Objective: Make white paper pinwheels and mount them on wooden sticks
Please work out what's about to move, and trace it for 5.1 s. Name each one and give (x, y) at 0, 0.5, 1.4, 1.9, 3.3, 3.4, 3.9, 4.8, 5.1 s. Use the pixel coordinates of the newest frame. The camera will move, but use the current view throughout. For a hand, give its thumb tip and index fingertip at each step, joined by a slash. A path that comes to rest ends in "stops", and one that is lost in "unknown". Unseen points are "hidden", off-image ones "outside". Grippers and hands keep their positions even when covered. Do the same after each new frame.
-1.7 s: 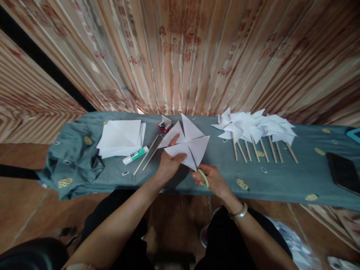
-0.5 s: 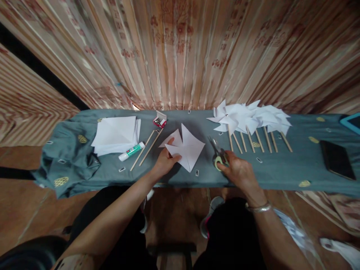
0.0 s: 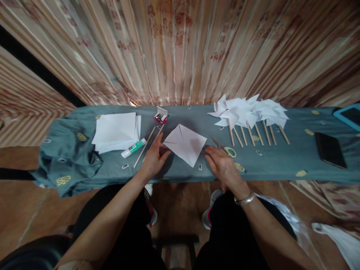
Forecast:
green and white glue stick: (134, 148) (134, 148) (134, 148) (137, 147) (191, 150) (201, 141) (201, 139) (193, 135) (192, 135)
left hand: (169, 152)/(164, 134) (178, 160)/(184, 156) (179, 161)/(182, 157) (141, 148)/(141, 142) (191, 158)/(190, 165) (190, 159)/(192, 157) (176, 154)/(186, 147) (177, 154)/(185, 151) (177, 153)/(185, 151)
right hand: (207, 156)/(204, 150) (193, 158)/(190, 152) (192, 154)/(190, 150) (191, 151)/(191, 150) (193, 146)/(191, 148) (204, 136)/(200, 141) (200, 137)/(201, 138) (190, 133)/(194, 138) (189, 133)/(193, 139)

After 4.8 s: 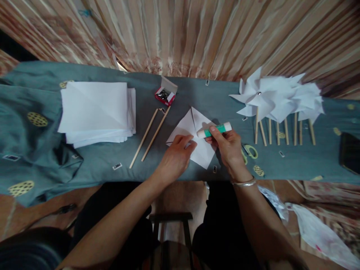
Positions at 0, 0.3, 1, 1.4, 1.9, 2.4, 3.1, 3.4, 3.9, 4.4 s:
green and white glue stick: (214, 130) (213, 130) (212, 130) (213, 131) (215, 130) (213, 128) (208, 128) (207, 129) (211, 131) (213, 128)
right hand: (210, 126)/(211, 132) (208, 126)/(210, 132) (200, 132)/(204, 133) (202, 133)/(208, 137) (205, 130)/(209, 132) (201, 129)/(207, 130) (197, 130)/(203, 132) (196, 132)/(203, 135) (200, 133)/(207, 138) (202, 127)/(210, 134)

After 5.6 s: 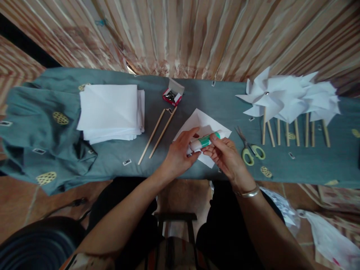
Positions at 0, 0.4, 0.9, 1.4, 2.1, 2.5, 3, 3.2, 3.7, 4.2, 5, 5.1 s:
white paper square with diagonal slits: (200, 129) (200, 129) (200, 129) (200, 129) (202, 138) (203, 135) (203, 135) (203, 135) (199, 139) (198, 136) stops
green and white glue stick: (206, 141) (204, 142) (200, 146) (164, 137) (142, 135) (140, 137) stops
left hand: (199, 152)/(201, 130) (199, 151)/(201, 131) (198, 153)/(200, 134) (168, 142)/(168, 133) (158, 146)/(162, 132) (202, 159)/(206, 152) (200, 160)/(204, 156) (200, 158)/(202, 155) (197, 162)/(201, 153) (195, 159)/(198, 157) stops
right hand: (211, 136)/(206, 140) (208, 136)/(204, 141) (207, 138)/(200, 146) (209, 147)/(202, 150) (226, 157)/(216, 144) (223, 162)/(211, 148) (216, 162)/(211, 149) (206, 170)/(206, 147) (204, 158)/(204, 159) (203, 152)/(202, 155) (207, 154)/(198, 143) (207, 154)/(198, 143)

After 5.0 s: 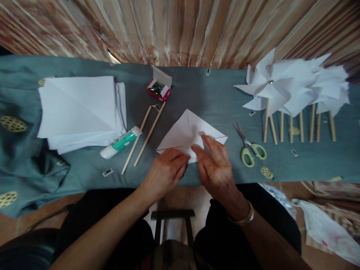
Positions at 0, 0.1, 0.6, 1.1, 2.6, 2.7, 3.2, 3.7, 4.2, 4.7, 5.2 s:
white paper square with diagonal slits: (191, 138) (191, 138) (190, 137) (190, 136) (189, 142) (188, 142) (190, 141) (191, 146) stops
left hand: (186, 163)/(190, 161) (186, 162)/(190, 160) (187, 163)/(190, 161) (188, 164)/(190, 162) (175, 160)/(181, 154) (175, 160)/(181, 153) (180, 162)/(185, 156) (184, 173)/(188, 164) (184, 177)/(187, 171) (191, 177)/(192, 169) (189, 174)/(190, 168)
right hand: (202, 159)/(191, 147) (201, 158)/(190, 146) (198, 156)/(189, 145) (194, 158)/(186, 147) (198, 159)/(183, 147) (197, 159)/(182, 147) (196, 157)/(182, 147) (216, 154)/(211, 135) (223, 165)/(214, 152) (217, 169)/(209, 160) (207, 171)/(201, 163)

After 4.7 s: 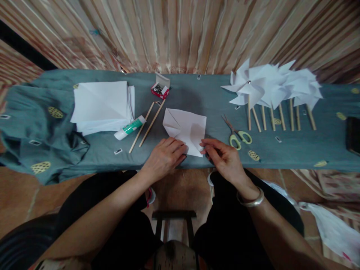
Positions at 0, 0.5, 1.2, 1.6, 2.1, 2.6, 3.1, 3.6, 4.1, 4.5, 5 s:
white paper square with diagonal slits: (186, 132) (185, 130) (183, 127) stops
left hand: (185, 155)/(186, 150) (183, 152)/(185, 149) (180, 153)/(185, 148) stops
right hand: (206, 146)/(200, 141) (198, 149)/(193, 143) (188, 138)/(187, 133) (186, 137)/(184, 133) (184, 138)/(183, 132) (183, 138)/(183, 134) (184, 139)/(182, 136) (184, 140)/(179, 137) (184, 140)/(179, 137) (184, 139)/(177, 137) (183, 141)/(177, 133)

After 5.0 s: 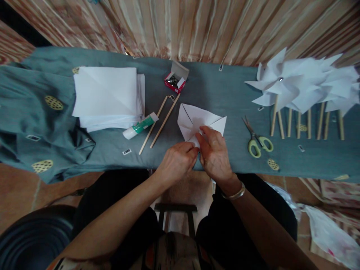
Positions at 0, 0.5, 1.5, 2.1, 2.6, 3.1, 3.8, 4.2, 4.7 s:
white paper square with diagonal slits: (199, 127) (198, 128) (203, 134) (202, 137) (203, 142) stops
left hand: (195, 154)/(196, 155) (196, 154)/(196, 154) (187, 142)/(194, 138) (204, 163)/(203, 159) (203, 170)/(202, 168) (199, 173)/(207, 167) (201, 171)/(204, 167) stops
right hand: (199, 144)/(192, 135) (207, 140)/(199, 131) (224, 147)/(218, 139) (230, 149)/(223, 142) (217, 165)/(214, 161) (208, 154)/(206, 148) (208, 152)/(205, 148) (207, 152)/(205, 148) (206, 154)/(203, 154)

